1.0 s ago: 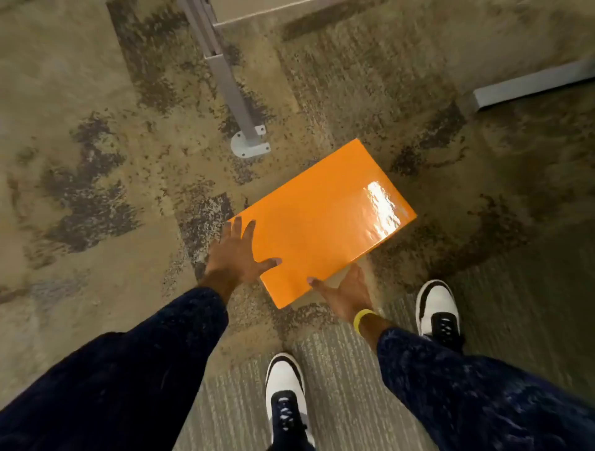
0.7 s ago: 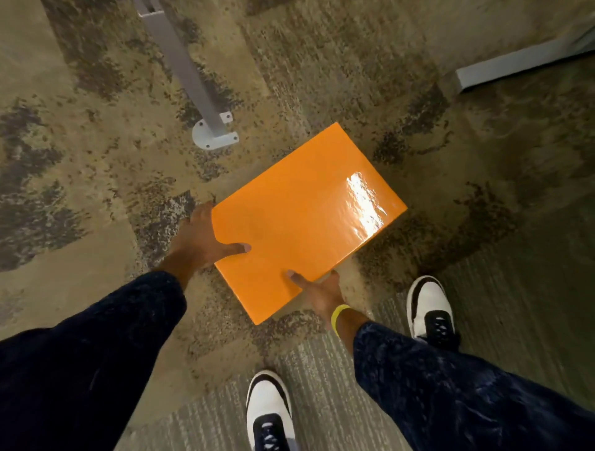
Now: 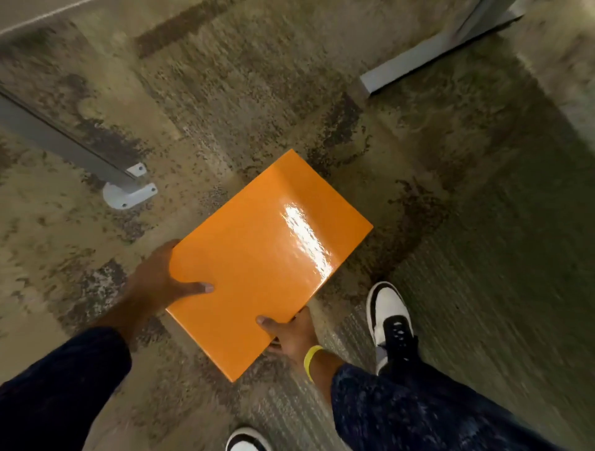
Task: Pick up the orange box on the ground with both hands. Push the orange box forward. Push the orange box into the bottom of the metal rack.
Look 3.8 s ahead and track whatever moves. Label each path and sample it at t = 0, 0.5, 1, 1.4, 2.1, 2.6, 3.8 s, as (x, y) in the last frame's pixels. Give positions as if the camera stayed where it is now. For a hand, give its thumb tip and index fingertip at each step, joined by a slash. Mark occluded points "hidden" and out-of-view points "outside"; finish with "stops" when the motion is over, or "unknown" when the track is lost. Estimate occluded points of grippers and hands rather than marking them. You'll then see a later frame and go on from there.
orange box: (266, 259) (405, 175) (469, 145) (475, 139) (506, 130) (506, 130) (479, 145)
left hand: (214, 287)/(189, 245) (353, 198)/(326, 159) (420, 171)/(393, 130) (422, 168)/(394, 126) (469, 178)/(443, 124) (507, 129)/(481, 73) (443, 149)/(423, 109)
right hand: (255, 316)/(276, 301) (393, 234)/(402, 228) (469, 200)/(470, 195) (472, 191)/(476, 192) (482, 216)/(526, 185) (503, 180)/(545, 150) (466, 176)/(499, 194)

